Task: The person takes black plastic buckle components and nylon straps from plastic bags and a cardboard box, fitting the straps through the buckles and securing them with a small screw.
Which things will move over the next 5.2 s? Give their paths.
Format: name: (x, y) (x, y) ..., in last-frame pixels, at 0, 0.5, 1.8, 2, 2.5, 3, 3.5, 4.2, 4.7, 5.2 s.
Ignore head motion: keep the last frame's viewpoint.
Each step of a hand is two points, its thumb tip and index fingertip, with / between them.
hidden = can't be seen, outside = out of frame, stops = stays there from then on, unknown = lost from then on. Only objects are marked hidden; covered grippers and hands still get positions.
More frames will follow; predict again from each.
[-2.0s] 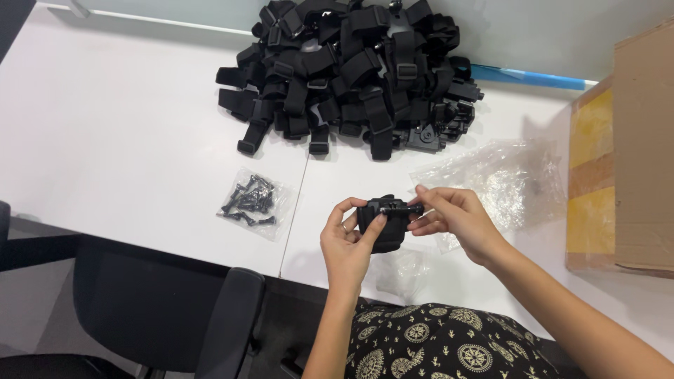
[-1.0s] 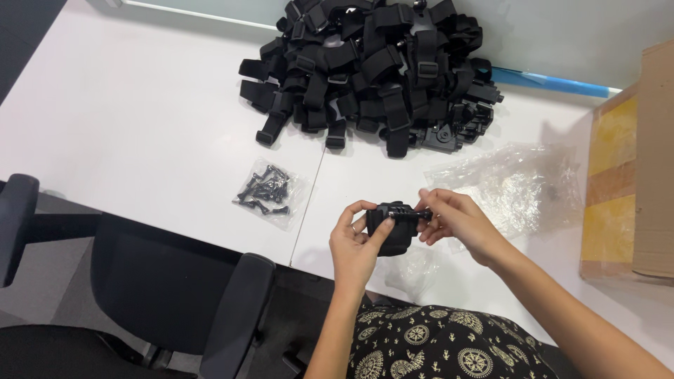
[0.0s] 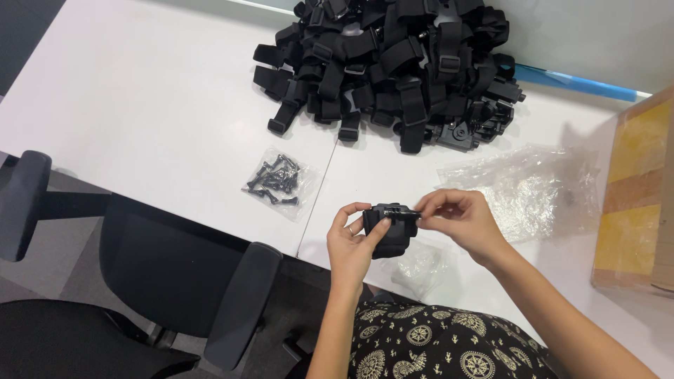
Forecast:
black head strap with plastic mount: (390, 230) (342, 232) (317, 226) (333, 221) (398, 188) (433, 162) (417, 15) outside stops
black thumb screw: (409, 215) (383, 195) hidden hidden hidden hidden hidden hidden hidden hidden
clear plastic zip bag: (415, 271) (415, 271) (415, 271) (415, 271) (415, 271) (415, 271) (415, 271) (415, 271) (406, 268) (414, 234)
left hand: (385, 220)/(369, 205) (333, 226)/(318, 220) (314, 225)/(300, 223) (326, 218)/(311, 213) (388, 195)/(361, 173) (418, 162)/(425, 177) (406, 40)/(396, 29) (407, 51)/(381, 25) (400, 232)/(382, 219) (399, 224)/(392, 219)
right hand: (424, 220)/(425, 215) (390, 206)/(391, 199) (319, 192)/(315, 195) (338, 195)/(334, 206) (402, 198)/(393, 181) (435, 164)/(420, 134) (454, 27)/(456, 9) (486, 12)/(494, 5) (422, 246)/(436, 229) (442, 219)/(446, 211)

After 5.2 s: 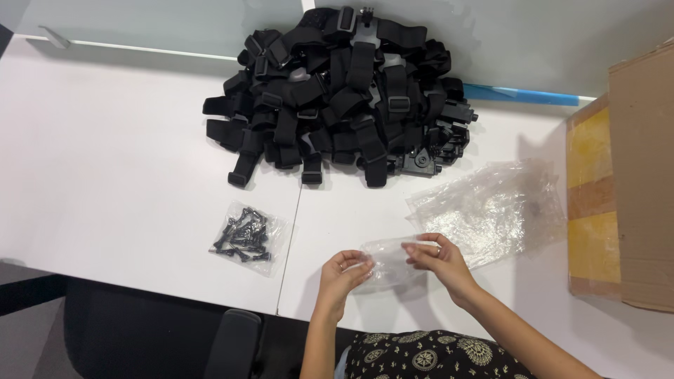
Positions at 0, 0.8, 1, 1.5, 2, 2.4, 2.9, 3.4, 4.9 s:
clear plastic zip bag: (390, 263) (387, 252) (386, 261) (402, 228) (396, 219) (390, 220) (388, 240) (380, 244) (366, 257)
left hand: (370, 263)/(363, 258) (356, 242)/(352, 243) (348, 237)/(346, 240) (374, 241)/(373, 234) (356, 237)/(347, 227) (339, 234)/(345, 231) (348, 219)/(347, 211) (343, 222)/(351, 223) (365, 263)/(345, 241)
right hand: (411, 250)/(415, 238) (415, 241)/(404, 245) (407, 254)/(395, 248) (420, 227)/(420, 197) (425, 226)/(431, 194) (425, 226)/(429, 193) (424, 231)/(415, 206) (423, 230)/(409, 208) (370, 270)/(365, 235)

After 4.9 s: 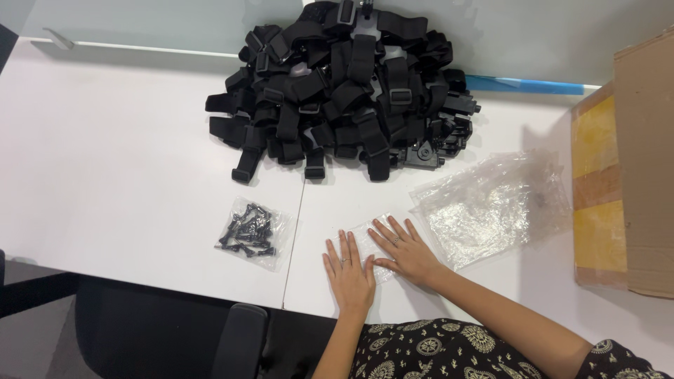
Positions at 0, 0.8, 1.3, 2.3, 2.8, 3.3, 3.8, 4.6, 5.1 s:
clear plastic zip bag: (371, 251) (389, 245) (453, 228) (478, 197) (476, 202) (503, 214) stops
left hand: (370, 256)/(349, 235) (368, 233)/(366, 227) (426, 235)/(416, 219) (510, 204)/(516, 179) (509, 210)/(505, 184) outside outside outside outside
right hand: (374, 264)/(370, 229) (396, 256)/(396, 227) (473, 246)/(475, 212) (510, 243)/(515, 222) outside/(648, 268) outside outside outside outside

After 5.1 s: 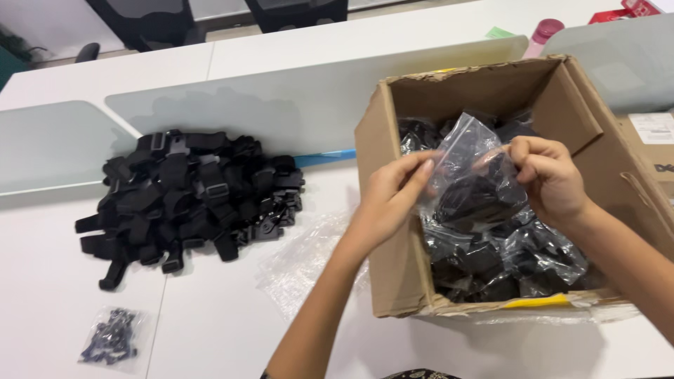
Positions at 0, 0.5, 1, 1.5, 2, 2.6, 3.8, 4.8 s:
black head strap with plastic mount: (476, 198) (328, 300) (238, 303) (262, 323) (270, 325) (272, 313) (264, 330) (257, 326)
clear plastic zip bag: (472, 177) (298, 288) (219, 305) (240, 326) (247, 329) (242, 323) (226, 350) (190, 369)
left hand: (432, 164)/(444, 153) (274, 278)/(287, 276) (238, 306)/(245, 297) (271, 321)/(274, 312) (274, 321)/(280, 317) (268, 324)/(274, 315) (245, 328)/(247, 322) (260, 346)/(259, 337)
right hand: (520, 174)/(534, 172) (372, 266)/(377, 268) (283, 295)/(283, 281) (270, 318)/(273, 311) (281, 309)/(281, 312) (277, 318)/(288, 315) (285, 334)/(300, 330) (284, 346)/(266, 338)

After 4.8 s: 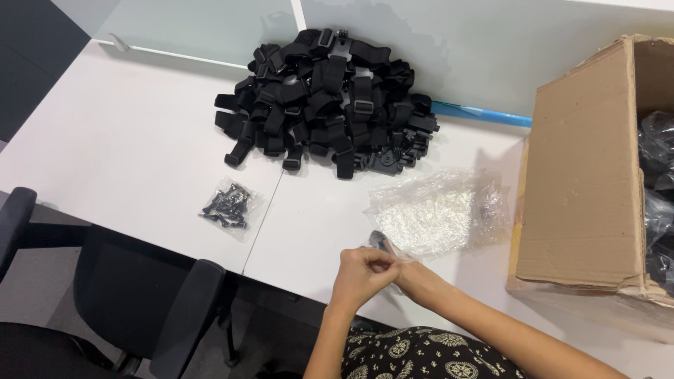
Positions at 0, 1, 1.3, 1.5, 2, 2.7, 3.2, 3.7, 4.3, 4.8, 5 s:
black head strap with plastic mount: (382, 249) (392, 239) (413, 229) (414, 228) (400, 229) (406, 243) (405, 257) (400, 257) (401, 260) (400, 260) (397, 267)
clear plastic zip bag: (389, 258) (345, 241) (336, 247) stops
black thumb screw: hidden (411, 226) (434, 214) (435, 213) (417, 211) (427, 226) (420, 237) (420, 249) (404, 230) (410, 229) (413, 236)
left hand: (395, 268)/(393, 259) (317, 232)/(327, 244) (302, 242)/(310, 248) (316, 238)/(292, 243) (394, 228)/(393, 234) (401, 239)/(390, 221) (416, 244)/(411, 225) (416, 261)/(413, 239) (401, 239)/(398, 229) (399, 242)/(397, 229) (402, 250)/(398, 232)
right hand: (393, 278)/(377, 264) (411, 235)/(403, 228) (434, 223)/(426, 222) (435, 221)/(426, 220) (419, 222)/(410, 215) (417, 234)/(418, 218) (425, 239)/(418, 233) (431, 246)/(427, 255) (424, 239)/(409, 221) (422, 238)/(421, 230) (425, 222)/(425, 237)

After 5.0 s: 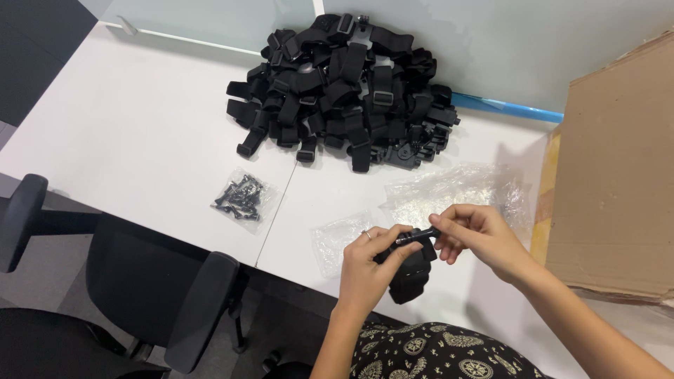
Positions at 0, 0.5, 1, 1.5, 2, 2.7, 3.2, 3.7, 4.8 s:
black head strap with plastic mount: (409, 265) (376, 263) (326, 258) (299, 256) (300, 255) (303, 249) (306, 247) (305, 225) (295, 237)
black thumb screw: (424, 234) (394, 234) (334, 227) (305, 225) (305, 229) (313, 223) (321, 225) (332, 212) (275, 212)
left hand: (415, 249)/(411, 230) (378, 248)/(373, 228) (325, 240)/(322, 222) (293, 239)/(291, 223) (294, 237)/(293, 224) (300, 234)/(300, 221) (305, 231)/(305, 218) (296, 211)/(292, 207) (249, 202)/(246, 200)
right hand: (439, 221)/(437, 235) (411, 242)/(402, 228) (375, 211)/(369, 211) (319, 228)/(321, 215) (314, 232)/(319, 226) (320, 227)/(323, 220) (329, 218)/(328, 223) (344, 212)/(341, 211) (282, 214)/(283, 211)

